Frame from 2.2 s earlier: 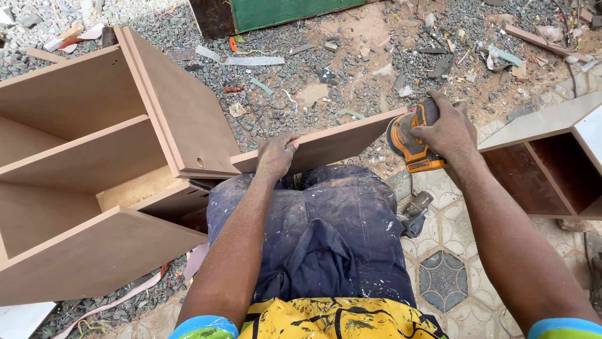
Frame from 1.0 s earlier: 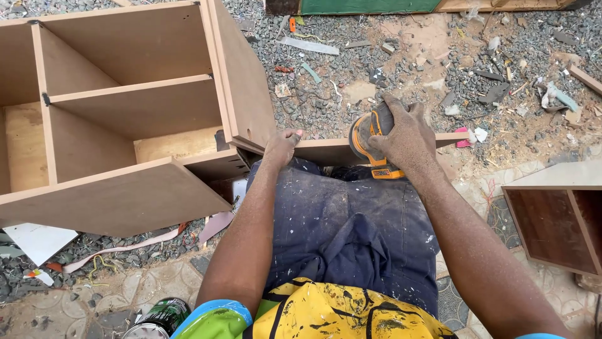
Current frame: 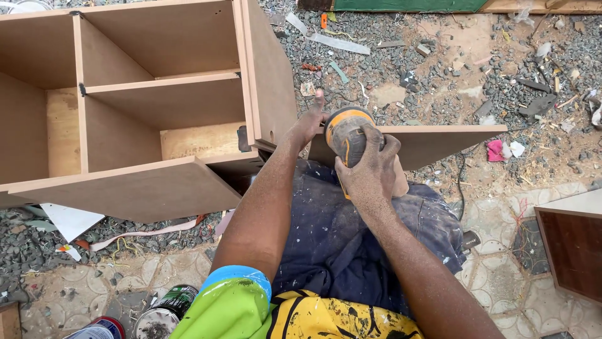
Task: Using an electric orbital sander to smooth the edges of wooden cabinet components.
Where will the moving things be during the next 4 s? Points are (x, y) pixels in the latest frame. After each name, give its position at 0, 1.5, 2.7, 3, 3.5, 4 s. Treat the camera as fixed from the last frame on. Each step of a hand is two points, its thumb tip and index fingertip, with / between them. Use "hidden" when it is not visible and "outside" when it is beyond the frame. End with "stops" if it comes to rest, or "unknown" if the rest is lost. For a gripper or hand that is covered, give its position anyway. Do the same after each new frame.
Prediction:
orange orbital sander: (352, 143) (516, 181) (516, 217) (485, 213) (411, 191) (370, 180)
brown MDF panel: (409, 144) (387, 145) (443, 185) (426, 193) (375, 179) (451, 182)
left hand: (313, 96)/(329, 111) (439, 151)/(431, 137) (413, 184)/(414, 172) (380, 186)/(388, 176) (362, 182)/(371, 174) (361, 183)/(362, 171)
right hand: (342, 160)/(365, 128) (526, 177)/(569, 178) (518, 219)/(573, 184) (488, 214)/(527, 174) (411, 197)/(433, 148) (370, 188)/(378, 137)

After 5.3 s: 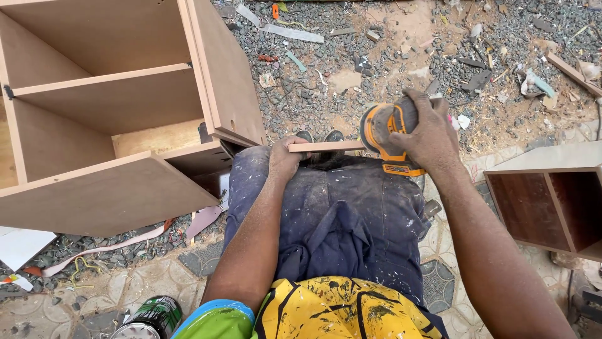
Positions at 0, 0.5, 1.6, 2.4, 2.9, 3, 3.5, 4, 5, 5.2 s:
orange orbital sander: (391, 135) (385, 138) (368, 141) (442, 148) (505, 155) (511, 153) (456, 166) (319, 153) (471, 159) (479, 151)
brown MDF panel: (356, 145) (363, 159) (326, 148) (366, 147) (370, 147) (372, 151) (352, 160) (362, 164) (354, 155) (361, 128)
left hand: (312, 158)/(309, 144) (307, 165)/(309, 155) (292, 149)/(294, 149) (297, 149)/(300, 147) (295, 157)/(295, 155) (303, 166)/(297, 157) (312, 126)/(291, 150) (224, 86)/(256, 108) (341, 166)/(342, 154) (347, 122)/(325, 118)
right hand: (398, 139)/(406, 92) (387, 149)/(392, 102) (368, 159)/(362, 117) (446, 152)/(460, 111) (510, 151)/(540, 120) (519, 151)/(545, 116) (450, 155)/(450, 120) (307, 146)/(294, 107) (470, 156)/(493, 126) (483, 149)/(516, 125)

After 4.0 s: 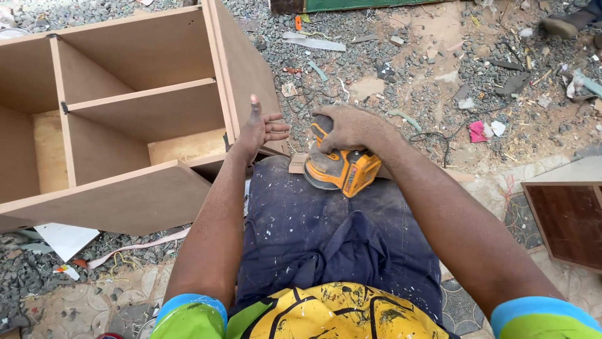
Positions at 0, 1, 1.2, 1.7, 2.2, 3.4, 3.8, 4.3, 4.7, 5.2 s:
orange orbital sander: (339, 162) (510, 170) (519, 161) (477, 123) (395, 88) (342, 118) (342, 121) (327, 112) (341, 115) (342, 102)
brown MDF panel: (386, 172) (379, 162) (386, 135) (373, 122) (417, 89) (375, 95) (371, 98) (377, 99) (376, 93) (375, 92)
left hand: (248, 97)/(280, 115) (364, 174)/(366, 160) (371, 129)/(348, 124) (365, 88)/(350, 98) (357, 15)/(374, 60) (345, 54)/(343, 71) (307, 65)/(309, 85) (291, 47)/(318, 87) (285, 44)/(317, 85) (276, 49)/(316, 85)
right hand: (326, 155)/(315, 115) (508, 166)/(538, 133) (523, 159)/(566, 132) (481, 123)/(528, 113) (386, 101)/(430, 89) (340, 127)/(373, 122) (340, 129)/(372, 124) (316, 125)/(353, 110) (339, 122)/(375, 116) (337, 110)/(374, 91)

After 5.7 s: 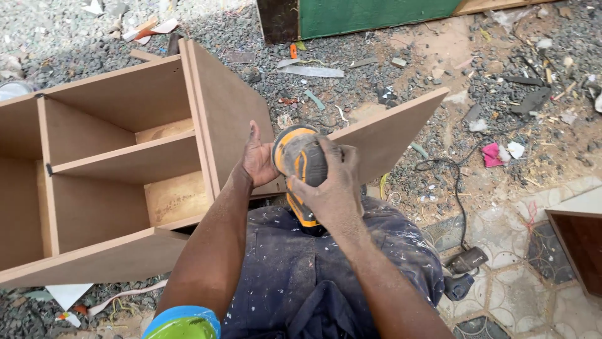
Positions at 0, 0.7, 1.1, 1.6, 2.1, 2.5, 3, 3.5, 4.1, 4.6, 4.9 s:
orange orbital sander: (302, 168) (425, 155) (446, 160) (501, 186) (472, 201) (454, 191) (501, 206) (452, 218) (376, 194) (283, 199) (332, 194)
brown MDF panel: (374, 143) (369, 150) (374, 140) (373, 145) (378, 160) (368, 172) (381, 185) (385, 209) (347, 185) (391, 189) (332, 188)
left hand: (248, 123)/(296, 139) (369, 145)/(350, 137) (374, 130)/(371, 122) (362, 140)/(357, 129) (388, 152)/(391, 137) (378, 168)/(382, 152) (379, 171)/(377, 152) (321, 204)/(336, 193) (300, 193)/(310, 180) (295, 190)/(304, 182) (297, 190)/(309, 177)
right hand: (291, 180)/(319, 137) (430, 148)/(470, 146) (453, 153)/(491, 159) (512, 191)/(567, 172) (482, 201)/(529, 172) (462, 190)/(515, 167) (516, 211)/(582, 182) (461, 222)/(482, 167) (373, 196)/(387, 149) (280, 205)/(281, 157) (331, 200)/(332, 152)

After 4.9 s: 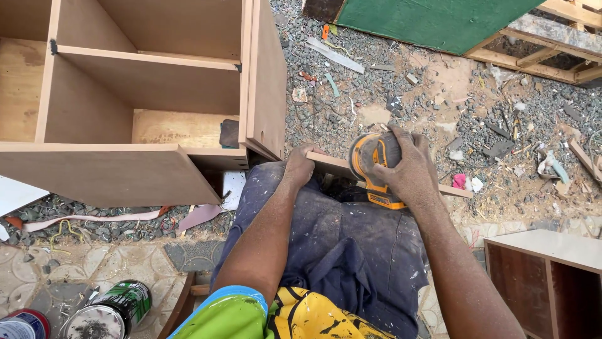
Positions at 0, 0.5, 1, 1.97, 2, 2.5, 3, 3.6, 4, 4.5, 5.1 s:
orange orbital sander: (378, 165) (366, 163) (374, 165) (367, 151) (377, 154) (458, 168) (428, 157) (458, 162) (504, 178) (425, 157) (483, 183)
brown MDF panel: (346, 169) (334, 162) (340, 159) (405, 153) (413, 155) (400, 153) (382, 158) (404, 164) (404, 165) (382, 169) (400, 181)
left hand: (311, 161)/(328, 152) (310, 162)/(325, 153) (309, 158)/(324, 145) (316, 124)/(316, 129) (321, 125)/(317, 130) (351, 127)/(327, 121) (343, 141)/(339, 142) (358, 154)/(338, 155) (356, 156)/(337, 156) (348, 156)/(330, 159) (354, 179)/(341, 178)
right hand: (378, 169)/(391, 126) (366, 168)/(378, 125) (370, 169)/(392, 129) (356, 155)/(397, 142) (366, 153)/(407, 142) (466, 155)/(503, 163) (426, 156)/(452, 125) (458, 157)/(484, 128) (507, 165)/(539, 148) (421, 160)/(433, 125) (485, 172)/(511, 148)

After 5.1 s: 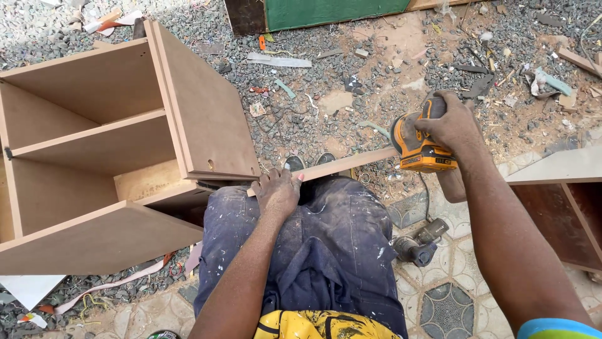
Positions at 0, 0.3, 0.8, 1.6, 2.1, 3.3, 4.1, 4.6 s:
orange orbital sander: (422, 139) (421, 141) (313, 170) (344, 145) (322, 128) (228, 200) (171, 267) (164, 254)
brown MDF panel: (331, 168) (330, 171) (273, 187) (309, 180) (267, 114) (125, 147) stops
brown MDF panel: (99, 241) (99, 241) (99, 241) (99, 241) (99, 241) (99, 241) (88, 237) (87, 230)
left hand: (297, 177)/(288, 180) (293, 174)/(283, 185) (196, 154)/(228, 159) (308, 185)/(307, 184) (247, 133)/(248, 132) (213, 163)/(236, 158) (132, 195)/(115, 170) (124, 196)/(123, 182)
right hand: (418, 128)/(439, 95) (405, 128)/(418, 101) (293, 157)/(292, 139) (340, 139)/(349, 99) (321, 123)/(337, 77) (217, 213)/(237, 135) (173, 280)/(173, 210) (169, 268)/(164, 201)

